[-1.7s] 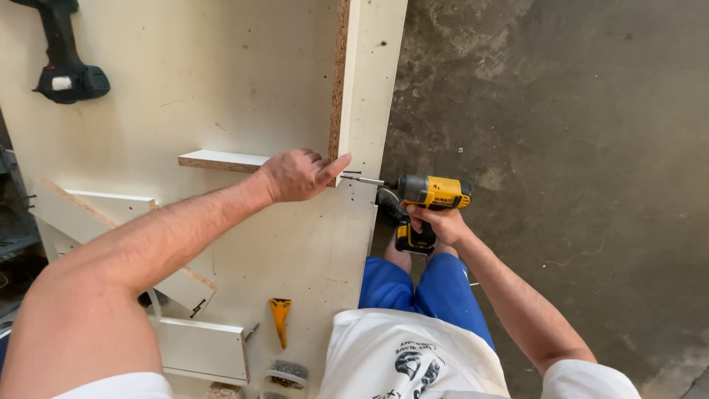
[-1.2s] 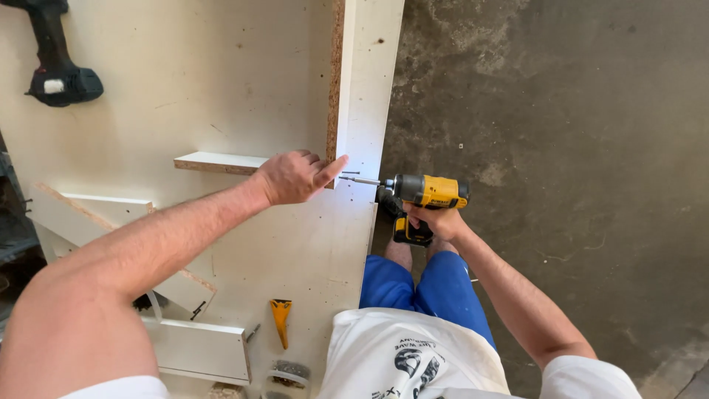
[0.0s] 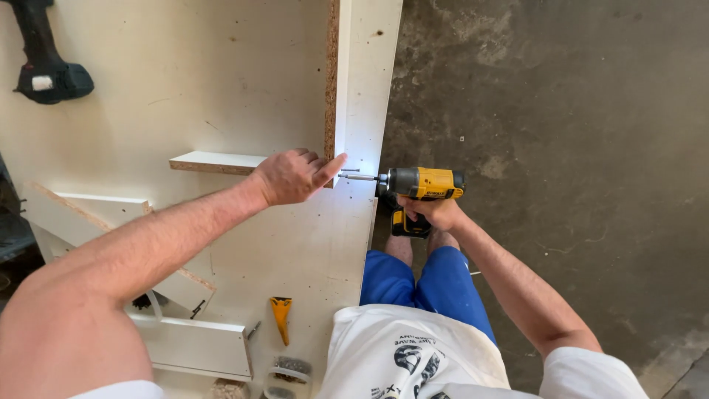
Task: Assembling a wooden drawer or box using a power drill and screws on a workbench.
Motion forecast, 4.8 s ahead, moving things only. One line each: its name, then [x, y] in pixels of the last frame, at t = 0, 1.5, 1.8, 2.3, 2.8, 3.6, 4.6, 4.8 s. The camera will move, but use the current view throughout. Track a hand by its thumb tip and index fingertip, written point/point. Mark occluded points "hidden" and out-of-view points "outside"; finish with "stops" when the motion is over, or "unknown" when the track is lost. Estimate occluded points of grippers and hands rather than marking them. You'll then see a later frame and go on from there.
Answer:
yellow and black cordless impact driver: [424, 186] [434, 212] [442, 196] [441, 190] [438, 181] [427, 178] [422, 177] [413, 204]
left hand: [324, 173]/[349, 158] [320, 170]/[347, 152] [331, 180]/[342, 144] [336, 187]/[339, 144] [324, 171]/[341, 144] [314, 166]/[345, 145] stops
right hand: [397, 198]/[412, 217] [414, 231]/[417, 221] [415, 204]/[429, 223] [414, 200]/[427, 215] [415, 194]/[429, 209] [403, 192]/[420, 209] [398, 192]/[416, 211] [413, 227]/[410, 209]

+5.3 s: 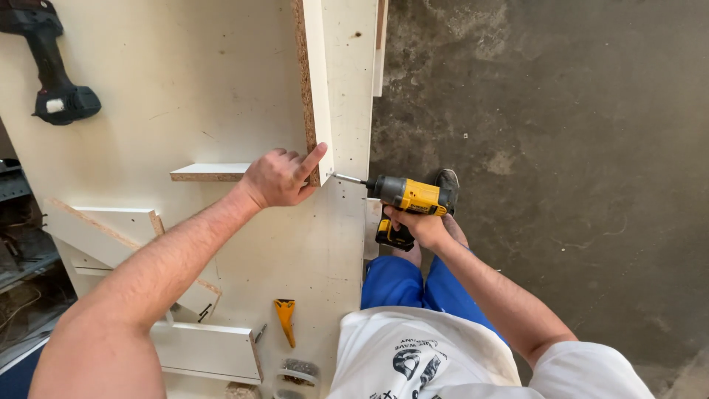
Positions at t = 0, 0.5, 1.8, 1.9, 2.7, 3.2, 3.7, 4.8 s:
yellow and black cordless impact driver: [411, 196] [411, 182] [408, 178] [402, 204] [382, 307] [244, 328] [220, 307] [207, 302]
three-sided white chipboard drawer frame: [315, 89] [314, 89] [311, 88] [314, 85] [291, 52] [291, 52] [291, 52] [308, 21]
left hand: [315, 182]/[323, 146] [313, 182]/[322, 152] [311, 181]/[319, 149] [313, 180]/[321, 148] [253, 209]/[232, 190] [203, 328]/[219, 329] [175, 309]/[193, 310] [153, 318]/[167, 305]
right hand: [387, 209]/[400, 230] [387, 198]/[404, 208] [387, 195]/[400, 202] [396, 218]/[396, 210] [365, 322]/[361, 290] [332, 232]/[334, 202] [301, 198]/[271, 168] [273, 47]/[328, 8]

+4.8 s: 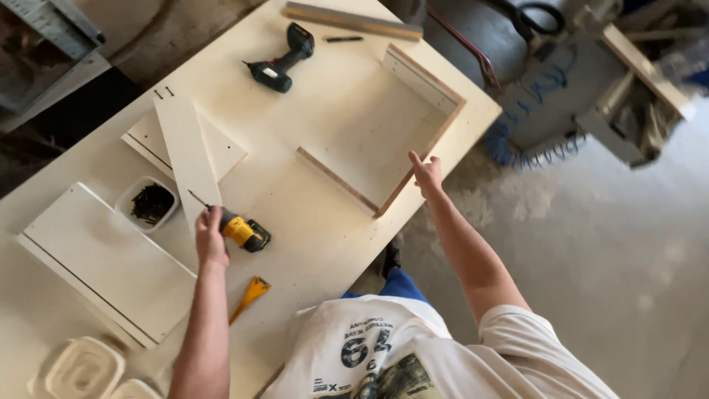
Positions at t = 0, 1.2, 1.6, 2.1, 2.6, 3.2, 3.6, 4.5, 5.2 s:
three-sided white chipboard drawer frame: [423, 155] [393, 61] [361, 93] [352, 99] [354, 98] [354, 98] [354, 98] [354, 98] [344, 108]
long white board with screws in its ends: [188, 155] [188, 155] [188, 155] [188, 155] [188, 155] [186, 160] [171, 166] [334, 86] [442, 186]
left hand: [216, 204]/[209, 208] [360, 159]/[340, 172] [363, 202]/[353, 205] [363, 202]/[346, 201] [228, 245]/[214, 251] [202, 208]/[198, 221] [171, 196]/[166, 210] [357, 203]/[345, 198] [355, 220]/[357, 211]
right hand: [410, 151]/[432, 158] [381, 74]/[365, 64] [350, 108]/[337, 103] [341, 113]/[330, 110] [376, 166]/[389, 175] [398, 212]/[400, 223] [402, 236]/[402, 247] [354, 159]/[364, 121] [436, 194]/[437, 189]

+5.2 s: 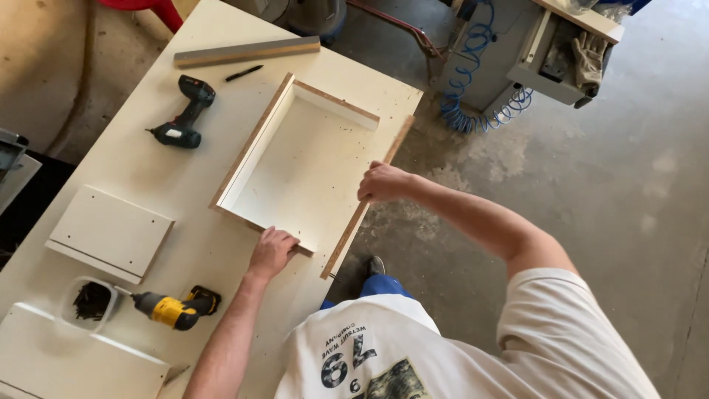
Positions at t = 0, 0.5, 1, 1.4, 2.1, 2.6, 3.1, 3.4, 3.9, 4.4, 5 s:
yellow and black cordless impact driver: [174, 309] [174, 309] [174, 309] [175, 307] [312, 338] [393, 355] [378, 353] [381, 327] [383, 290] [383, 281] [384, 278]
three-sided white chipboard drawer frame: [256, 144] [260, 144] [250, 146] [247, 155] [247, 155] [247, 155] [249, 162] [254, 160] stops
long white board with screws in its ends: [369, 196] [357, 179] [351, 184] [344, 188] [344, 188] [344, 188] [345, 197] stops
left hand: [298, 252]/[298, 242] [303, 253]/[306, 243] [300, 253]/[292, 236] [146, 293]/[126, 313] [295, 319]/[306, 306] [314, 256]/[336, 239] [314, 252]/[329, 242] [316, 253]/[324, 245] stops
right hand: [367, 205]/[366, 200] [358, 187]/[356, 183] [356, 187]/[342, 182] [356, 190]/[345, 169] [315, 302]/[306, 302] [373, 354]/[371, 371] [360, 351]/[360, 363] [363, 328]/[364, 342] [365, 289]/[369, 302] [367, 282]/[372, 292] [368, 277]/[373, 288]

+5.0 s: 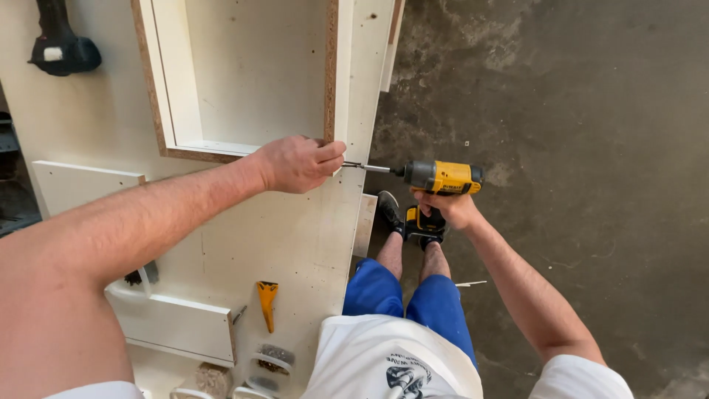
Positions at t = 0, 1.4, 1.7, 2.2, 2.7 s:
yellow and black cordless impact driver: [443, 181] [435, 176] [435, 177] [430, 177] [428, 177]
left hand: [325, 172]/[334, 162] [335, 173]/[349, 141] stops
right hand: [415, 193]/[427, 209] [408, 190]/[425, 209] [406, 189]/[423, 208] [403, 188]/[420, 208] [400, 189]/[419, 208]

